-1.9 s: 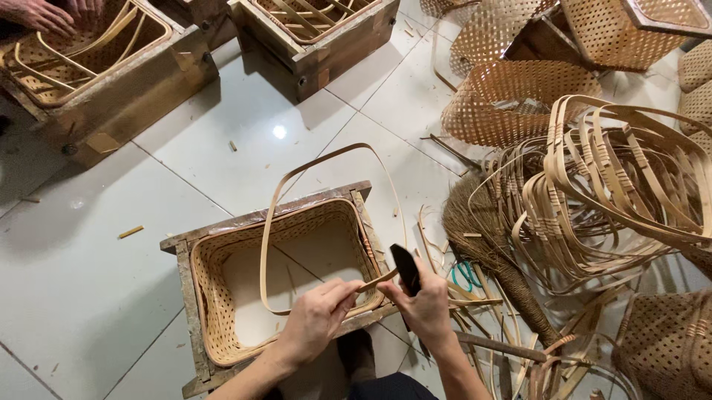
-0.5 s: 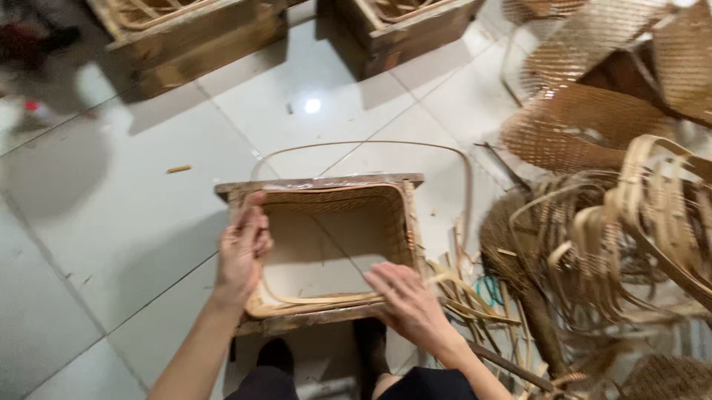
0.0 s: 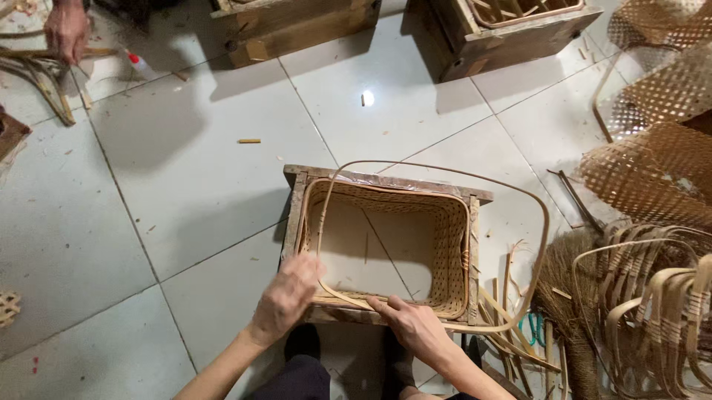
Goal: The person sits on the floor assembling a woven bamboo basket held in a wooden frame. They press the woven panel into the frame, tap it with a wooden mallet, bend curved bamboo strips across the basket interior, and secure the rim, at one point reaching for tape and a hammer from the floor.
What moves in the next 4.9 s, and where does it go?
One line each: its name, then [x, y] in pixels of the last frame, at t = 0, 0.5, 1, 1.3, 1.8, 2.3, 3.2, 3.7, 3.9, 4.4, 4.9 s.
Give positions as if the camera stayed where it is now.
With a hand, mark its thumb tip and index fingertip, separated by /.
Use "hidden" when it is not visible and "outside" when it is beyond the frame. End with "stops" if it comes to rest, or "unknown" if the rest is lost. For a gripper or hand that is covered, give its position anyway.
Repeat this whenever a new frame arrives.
bamboo rim hoop: [432, 244] [414, 255] [400, 243] [399, 244] [390, 250] [374, 238] [365, 235] [363, 244] [362, 245] [363, 247] [373, 234]
left hand: [314, 284]/[320, 261] [316, 306]/[317, 296] [316, 328]/[308, 297] [312, 329]/[308, 299] [296, 333]/[302, 306] [291, 338]/[292, 312] [281, 339]/[284, 312] [276, 339]/[282, 312] [278, 338]/[282, 311] [283, 332]/[284, 311] [302, 322]/[297, 298]
right hand: [392, 319]/[371, 295] [380, 325]/[354, 309] [359, 314]/[347, 302] [358, 315]/[346, 308] [417, 262]/[412, 246] [472, 207]/[476, 210] [457, 212]/[460, 205] [455, 229]/[460, 226] [443, 262]/[461, 246] [441, 338]/[436, 316] [449, 330]/[443, 306]

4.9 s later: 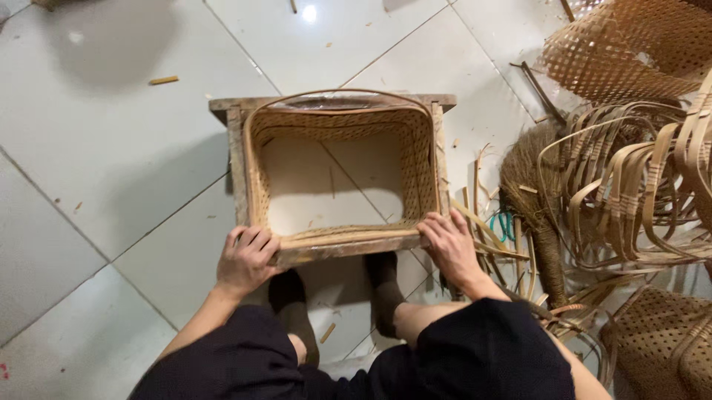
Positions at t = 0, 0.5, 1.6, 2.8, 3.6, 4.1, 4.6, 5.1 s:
wooden frame holding woven basket: [339, 176] [331, 188] [333, 191] [327, 184] stops
bamboo rim hoop: [339, 167] [345, 168] [346, 175] [353, 205] [358, 208] [340, 206] stops
left hand: [286, 267]/[275, 246] [302, 264]/[288, 245] [305, 268]/[293, 246] [258, 183]/[244, 181] [265, 183]/[242, 184] [345, 162]/[359, 134] [353, 154]/[364, 139] [363, 161]/[361, 159]
right hand: [428, 245]/[420, 224] [426, 237]/[423, 222] [422, 235]/[429, 225] [355, 154]/[347, 146] [354, 168]/[352, 162] [359, 165]/[354, 151] [442, 190]/[456, 177] [440, 188]/[448, 176]

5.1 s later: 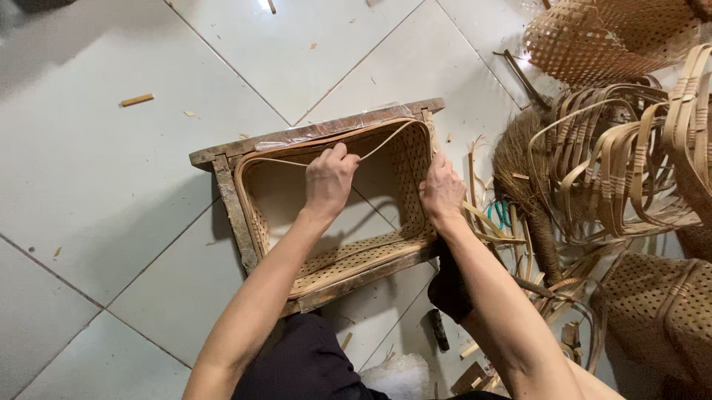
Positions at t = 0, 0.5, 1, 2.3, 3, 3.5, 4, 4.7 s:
bamboo rim hoop: [336, 207] [331, 206] [331, 205] [355, 213] [350, 221] [343, 224] [342, 227] [347, 223]
left hand: [356, 163]/[353, 161] [347, 175]/[345, 176] [345, 160]/[341, 164] [370, 169]/[336, 128] [364, 172]/[332, 132] [358, 174]/[329, 134] [358, 168]/[328, 140] [346, 187]/[331, 151]
right hand: [430, 180]/[438, 168] [428, 179]/[430, 167] [431, 164]/[436, 164] [353, 295]/[359, 282] [341, 287]/[348, 277] [333, 284]/[340, 271] [332, 287]/[338, 274] [340, 290]/[341, 278]

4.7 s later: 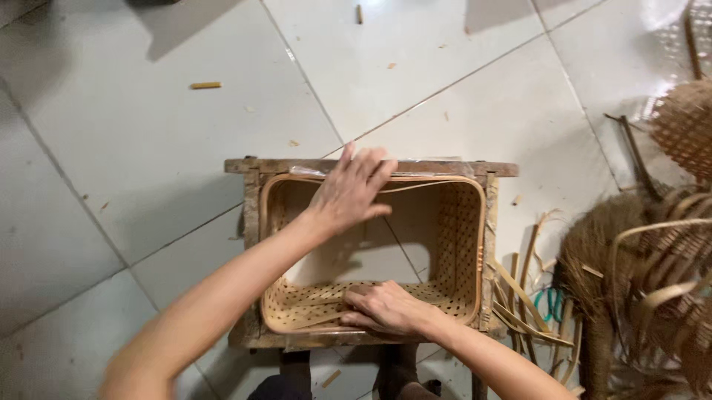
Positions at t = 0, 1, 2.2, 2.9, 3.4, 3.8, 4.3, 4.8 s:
bamboo rim hoop: [373, 253] [376, 247] [372, 257] [379, 247] [376, 249] [376, 247] [365, 256] [354, 250]
left hand: [384, 216]/[379, 176] [297, 313]/[300, 301] [314, 210]/[306, 202] [388, 330]/[386, 312] [393, 326]/[394, 306] [390, 330]/[389, 312] [396, 204]/[375, 161] [384, 184]/[365, 152]
right hand: [343, 320]/[350, 305] [355, 300]/[348, 292] [381, 198]/[379, 187] [272, 240]/[294, 240] [279, 240]/[292, 241] [277, 240]/[283, 241] [251, 255]/[252, 238] [247, 241]/[244, 225]

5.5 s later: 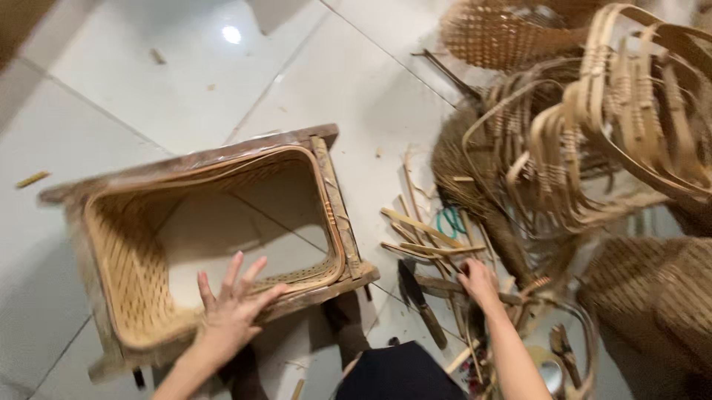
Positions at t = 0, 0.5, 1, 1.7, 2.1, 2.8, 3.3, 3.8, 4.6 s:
wooden frame holding woven basket: [211, 247] [188, 222] [250, 251] [219, 310] stops
bamboo brace strip: [458, 272] [455, 248] [402, 261] [220, 303] [245, 261] [249, 246] [246, 248] [242, 252] [224, 248]
left hand: [257, 336]/[283, 286] [298, 280]/[291, 245] [355, 309]/[336, 291] [355, 253]/[358, 243] [357, 241]/[357, 238] [338, 235]/[345, 244] [337, 233]/[340, 233] [346, 265]/[344, 266] [283, 350]/[277, 338]
right hand: [455, 268]/[460, 262] [490, 264]/[495, 258] [556, 161]/[547, 157] [217, 197]/[233, 193] [232, 167]/[246, 164] [237, 181]/[243, 179] [239, 194]/[243, 189] [406, 169]/[407, 164] [413, 254]/[420, 242]

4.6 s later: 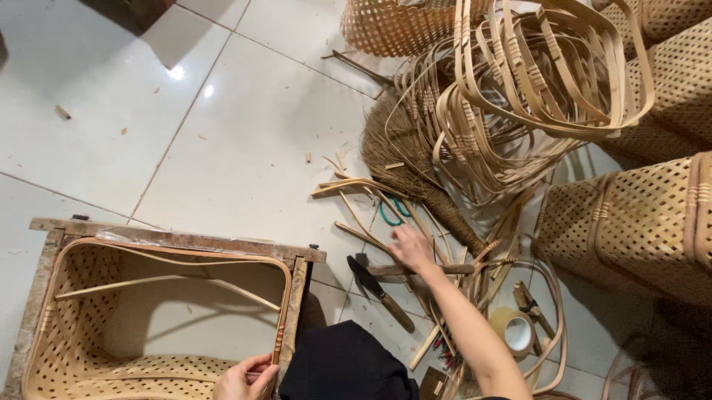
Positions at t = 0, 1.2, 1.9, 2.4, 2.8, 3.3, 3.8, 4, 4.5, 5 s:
wooden frame holding woven basket: [161, 317] [161, 317] [161, 317] [161, 317] [161, 317] [201, 279] [162, 237] [179, 227] [219, 267] [232, 265]
bamboo brace strip: hidden [171, 332] [211, 287] [221, 296] [215, 276] [98, 281] stops
short flat bamboo strip: hidden [351, 251] [351, 251] [351, 251] [351, 251] [351, 251] [351, 251] [351, 251] [338, 222] [233, 249]
left hand: [276, 366]/[270, 356] [300, 286]/[297, 274] [295, 261]/[296, 267] [293, 265]/[295, 270] [286, 249]/[282, 244] outside/[113, 390] [215, 301]/[183, 266] [225, 301]/[213, 269] [287, 326]/[265, 296] [293, 322]/[276, 296]
right hand: [382, 245]/[386, 231] [135, 276]/[151, 260] [194, 242]/[183, 233] [203, 250]/[194, 246] [264, 254]/[259, 244] [324, 323]/[309, 300] [315, 190]/[309, 170] [355, 194]/[354, 183] [356, 209]/[354, 206] [278, 154]/[276, 161]

